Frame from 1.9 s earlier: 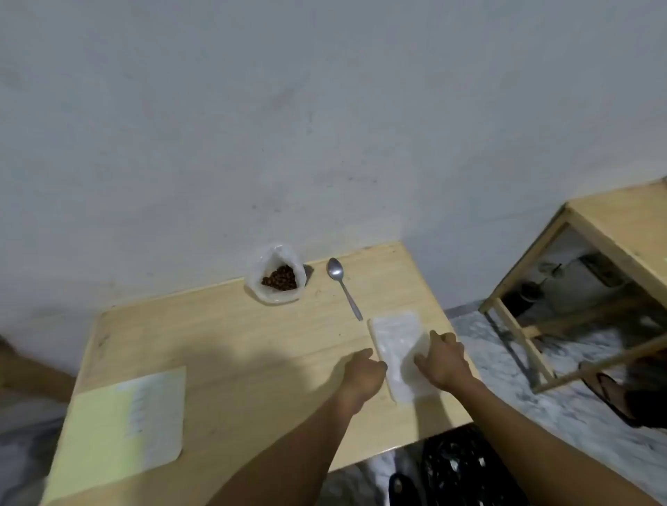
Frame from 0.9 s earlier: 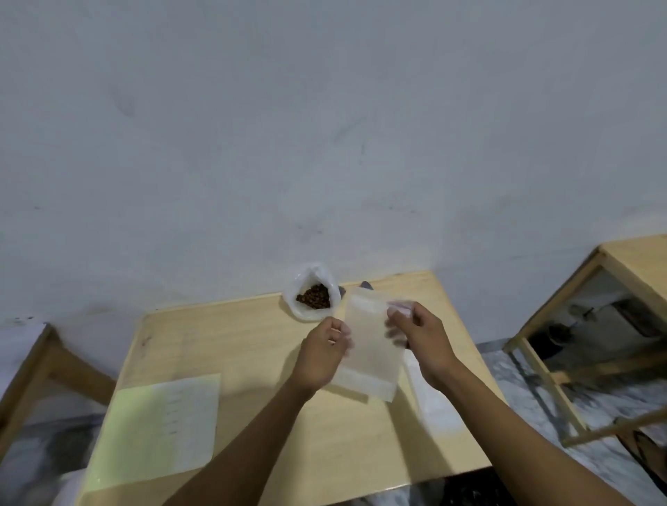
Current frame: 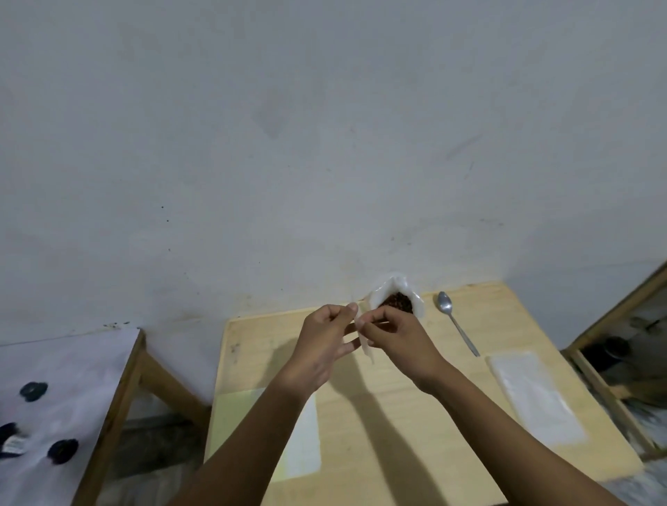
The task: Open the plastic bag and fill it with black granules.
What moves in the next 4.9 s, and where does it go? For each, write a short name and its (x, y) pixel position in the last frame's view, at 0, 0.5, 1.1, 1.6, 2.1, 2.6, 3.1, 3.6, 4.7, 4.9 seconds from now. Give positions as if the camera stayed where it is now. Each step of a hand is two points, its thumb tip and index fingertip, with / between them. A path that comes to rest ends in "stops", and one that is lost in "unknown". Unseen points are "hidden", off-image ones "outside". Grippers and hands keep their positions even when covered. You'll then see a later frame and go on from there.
translucent plastic zip bag: (362, 330) (390, 312) (389, 309) (397, 323) (410, 325) (414, 322) (413, 332) (393, 328) (377, 321) (373, 319)
metal spoon: (455, 321) (455, 321) (455, 321) (455, 321) (455, 321) (455, 321) (455, 321) (454, 319) (440, 277) (424, 287)
left hand: (355, 305)/(356, 317) (384, 312)/(395, 318) (392, 313)/(392, 317) (396, 329)/(399, 339) (402, 326)/(388, 304) (424, 348)/(395, 304) (414, 356)/(394, 325) (398, 349)/(373, 320) (384, 339)/(356, 313) (380, 335)/(351, 311)
right hand: (358, 321)/(359, 328) (396, 315)/(390, 313) (403, 320)/(403, 326) (421, 316)/(419, 322) (426, 307)/(425, 311) (434, 308)/(431, 312) (432, 317)/(431, 328) (458, 325)/(462, 333) (462, 267)/(452, 270) (433, 285)/(422, 282)

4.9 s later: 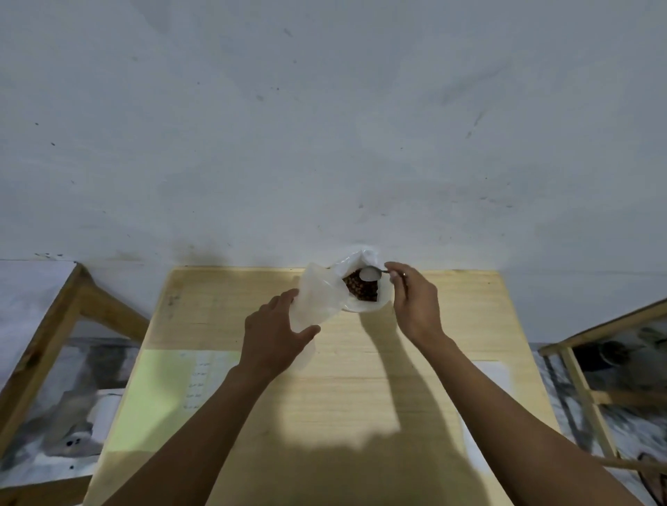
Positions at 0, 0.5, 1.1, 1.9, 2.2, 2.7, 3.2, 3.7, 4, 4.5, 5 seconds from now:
translucent plastic zip bag: (316, 300) (311, 302) (326, 305) (328, 297) (315, 302) (299, 314) (302, 318) (319, 318) (328, 311) (331, 311) (320, 329)
metal spoon: (387, 272) (373, 291) (399, 284) (387, 286) (398, 278) (373, 284) (363, 304) (388, 307) (393, 310) (391, 300) (405, 344)
left hand: (318, 323)/(293, 287) (311, 323)/(287, 290) (323, 334)/(304, 297) (317, 325)/(307, 287) (311, 327)/(295, 293) (299, 337)/(278, 302) (301, 344)/(281, 308) (314, 346)/(298, 309) (321, 338)/(308, 301) (326, 339)/(311, 303) (320, 359)/(302, 320)
right hand: (397, 273)/(387, 266) (391, 293)/(380, 290) (428, 291)/(415, 282) (412, 283)/(398, 278) (419, 282)/(410, 272) (386, 294)/(379, 285) (383, 307)/(371, 301) (416, 313)/(403, 304) (421, 308)/(406, 302) (419, 294)/(408, 287) (438, 338)/(422, 335)

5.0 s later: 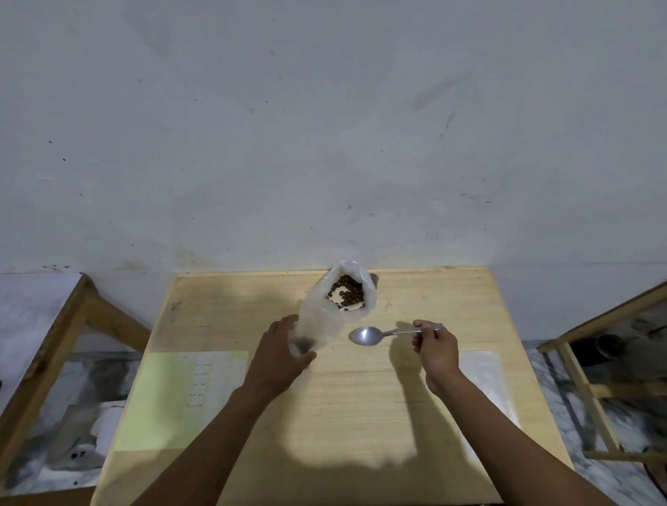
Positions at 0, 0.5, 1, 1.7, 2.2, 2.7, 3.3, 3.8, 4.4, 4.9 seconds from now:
translucent plastic zip bag: (315, 324) (328, 321) (337, 304) (313, 332) (283, 324) (268, 334) (257, 335) (261, 340) (263, 324) (261, 362)
metal spoon: (394, 333) (378, 343) stops
left hand: (316, 352)/(298, 317) (327, 347)/(309, 309) (347, 331)/(328, 290) (307, 290)/(304, 291) (293, 290)/(289, 297) (267, 289)/(266, 296) (260, 290)/(261, 295) (250, 290)/(253, 295) (260, 309)/(265, 312) (261, 338)/(267, 343)
right hand: (428, 329)/(413, 328) (412, 348)/(412, 348) (348, 303)/(350, 302) (341, 290)/(342, 290) (309, 292)/(310, 295) (312, 288)/(313, 296) (297, 302)/(302, 300) (287, 314)/(299, 296) (315, 323)/(296, 325) (308, 345)/(307, 362)

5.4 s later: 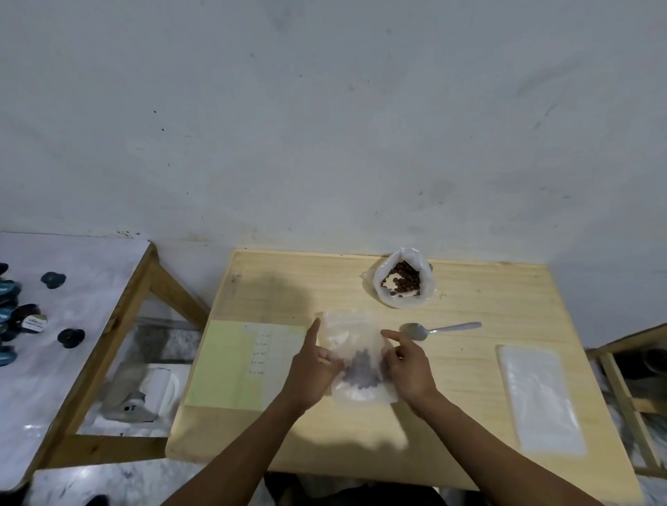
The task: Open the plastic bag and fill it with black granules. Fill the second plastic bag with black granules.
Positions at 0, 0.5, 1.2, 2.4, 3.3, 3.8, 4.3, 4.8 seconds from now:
translucent plastic zip bag: (356, 358) (356, 377) (399, 384) stops
translucent plastic zip bag: hidden hidden (538, 396) (495, 341) (454, 305) (450, 326) (454, 304) (441, 294)
left hand: (347, 359)/(320, 315) (347, 400)/(335, 362) (462, 356)/(464, 349) (472, 309)/(474, 310) (445, 294)/(448, 299) (447, 300)/(450, 310) (448, 299)/(442, 289) (449, 289)/(437, 290)
right hand: (391, 351)/(380, 335) (368, 389)/(368, 351) (519, 368)/(525, 346) (533, 311)/(520, 309) (458, 301)/(453, 301) (466, 295)/(465, 315) (468, 284)/(460, 291) (447, 293)/(446, 305)

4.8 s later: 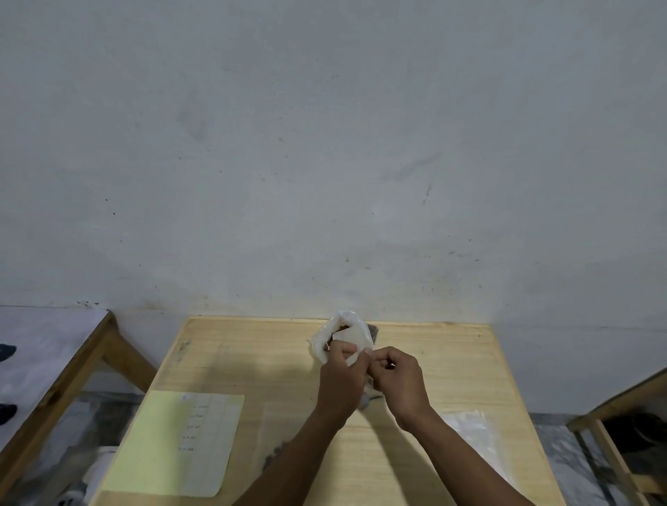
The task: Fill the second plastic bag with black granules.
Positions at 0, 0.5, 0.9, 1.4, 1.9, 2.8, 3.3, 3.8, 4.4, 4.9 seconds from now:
translucent plastic zip bag: (357, 355) (362, 365) (362, 369) (356, 361) (340, 375) (278, 382) (279, 376) (270, 388) (329, 385) (342, 378)
metal spoon: (375, 396) (375, 396) (375, 396) (375, 396) (375, 396) (353, 373) (355, 334) (353, 346) (354, 353) (359, 351)
left hand: (366, 350)/(358, 352) (343, 372)/(351, 325) (348, 367)/(358, 348) (362, 384)/(350, 337) (339, 405)/(324, 366) (287, 406)/(259, 372) (291, 398)/(262, 366) (280, 412)/(250, 379) (328, 415)/(312, 373) (334, 405)/(328, 366)
right hand: (366, 354)/(365, 366) (382, 365)/(386, 367) (386, 355)/(383, 355) (389, 346)/(381, 344) (368, 361)/(359, 360) (374, 373)/(369, 372) (374, 327)/(365, 324) (369, 353)/(360, 345) (371, 357)/(360, 350) (369, 357)/(358, 351)

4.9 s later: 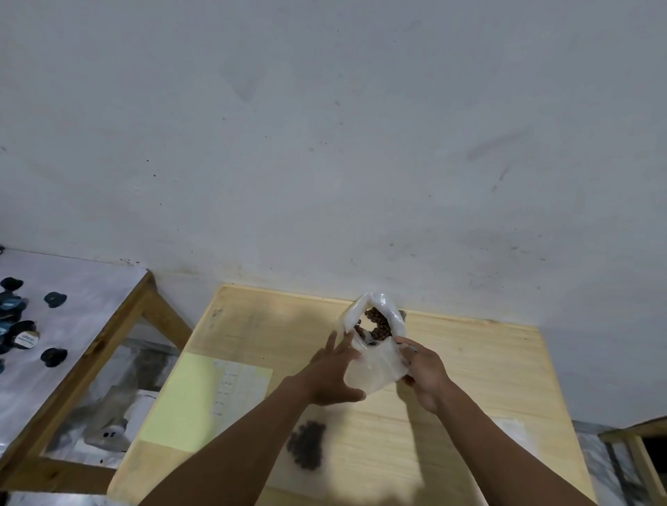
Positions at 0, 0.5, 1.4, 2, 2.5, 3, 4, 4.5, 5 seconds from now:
translucent plastic zip bag: (374, 367) (356, 354) (353, 350) (344, 361) (366, 364) (360, 343) (351, 347) (345, 356) (343, 377)
metal spoon: (400, 347) (420, 342) (415, 339) (410, 319) (408, 316) (411, 322) (422, 333) (450, 359) (422, 393)
left hand: (364, 394)/(360, 352) (351, 378)/(340, 339) (351, 371)/(335, 343) (332, 357)/(329, 349) (354, 359)/(355, 351) (347, 343)/(347, 332) (339, 341)/(335, 328) (338, 356)/(330, 348) (337, 376)/(330, 368)
right hand: (404, 349)/(393, 341) (442, 349)/(429, 340) (427, 328)/(412, 320) (423, 333)/(410, 321) (423, 341)/(409, 334) (419, 341)/(408, 335) (441, 327)/(424, 319) (484, 359)/(473, 351) (448, 384)/(436, 383)

